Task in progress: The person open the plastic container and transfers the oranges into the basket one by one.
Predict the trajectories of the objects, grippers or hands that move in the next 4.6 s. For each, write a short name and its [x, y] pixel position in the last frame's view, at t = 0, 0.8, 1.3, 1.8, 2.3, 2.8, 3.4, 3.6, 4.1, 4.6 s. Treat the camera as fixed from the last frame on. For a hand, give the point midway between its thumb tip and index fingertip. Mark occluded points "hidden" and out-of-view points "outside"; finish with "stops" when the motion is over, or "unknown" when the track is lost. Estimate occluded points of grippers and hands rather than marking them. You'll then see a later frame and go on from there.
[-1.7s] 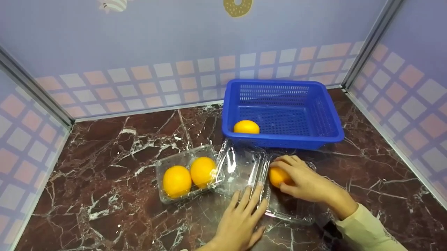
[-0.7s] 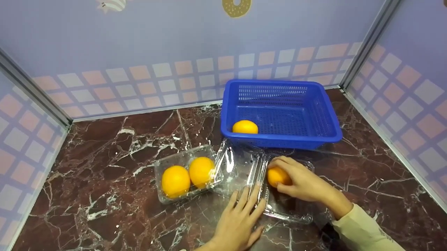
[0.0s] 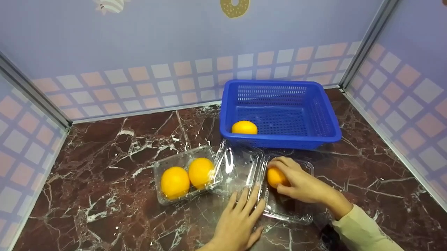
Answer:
orange: [278, 177] [278, 177] [278, 177] [279, 180] [276, 180] [276, 178] [279, 165] [280, 155] [281, 136] [274, 120]
left hand: [262, 209] [262, 210] [262, 209] [261, 209] [260, 208] [258, 207] [260, 208] [261, 210] [269, 215] [270, 216]
right hand: [269, 174] [269, 173] [269, 173] [272, 177] [271, 179] [270, 177] [272, 164] [273, 155] [275, 134] [270, 117]

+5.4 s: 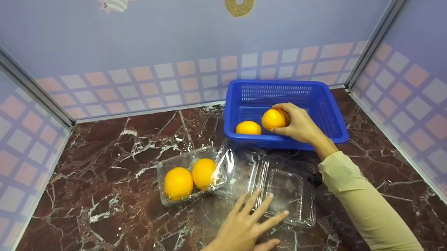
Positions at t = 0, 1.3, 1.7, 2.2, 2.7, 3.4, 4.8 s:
orange: [275, 120] [274, 130] stops
clear plastic clamshell container: [264, 185] [265, 185] [266, 185] [268, 184] [267, 184] [267, 183] [278, 180]
left hand: [281, 223] [282, 229] [282, 228] [281, 226] [280, 224] [267, 209] [240, 192]
right hand: [269, 116] [269, 123] [268, 120] [272, 110] [278, 164] [289, 201] [316, 197]

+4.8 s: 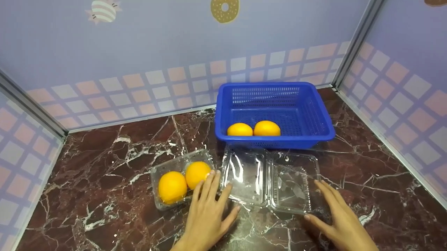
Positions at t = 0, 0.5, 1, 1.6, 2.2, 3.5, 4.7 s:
clear plastic clamshell container: [269, 179] [275, 179] [282, 175] stops
left hand: [232, 192] [238, 200] [244, 196] [232, 195] [200, 198] [194, 195] [195, 189]
right hand: [306, 194] [314, 192] [321, 187] [329, 184] [296, 193] [220, 187] [214, 181]

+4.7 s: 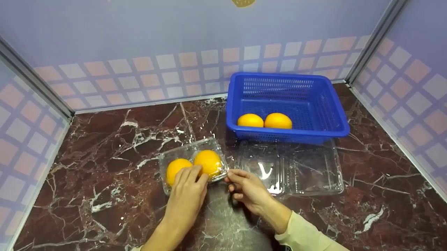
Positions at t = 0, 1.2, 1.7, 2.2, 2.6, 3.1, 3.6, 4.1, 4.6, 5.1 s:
left hand: [204, 178] [193, 179] [168, 176] [164, 191] [167, 192] [170, 192] stops
right hand: [223, 171] [223, 173] [230, 167] [214, 173] [203, 182] [193, 186] stops

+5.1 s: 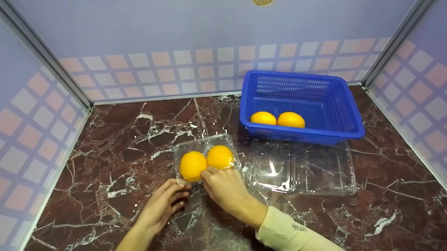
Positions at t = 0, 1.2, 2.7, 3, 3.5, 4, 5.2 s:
clear plastic clamshell container: [206, 160] [205, 157] [201, 153] [198, 156] [198, 160] [199, 162] [199, 165]
left hand: [183, 181] [184, 179] [194, 193] [200, 198] [209, 208] [216, 211] [200, 190]
right hand: [204, 176] [196, 164] [200, 165] [198, 167] [196, 175] [199, 180] [200, 178]

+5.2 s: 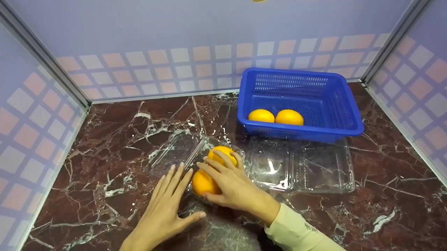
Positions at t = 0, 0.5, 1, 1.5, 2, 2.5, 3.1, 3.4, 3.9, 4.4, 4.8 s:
orange: [205, 183] [205, 182] [206, 184] [205, 186] [205, 186] [204, 186] [204, 186] [205, 184] [210, 180] [214, 176] [227, 170]
right hand: [198, 176] [198, 178] [199, 179] [198, 180] [199, 183] [199, 184] [200, 182] [200, 182] [203, 178] [207, 174] [219, 170]

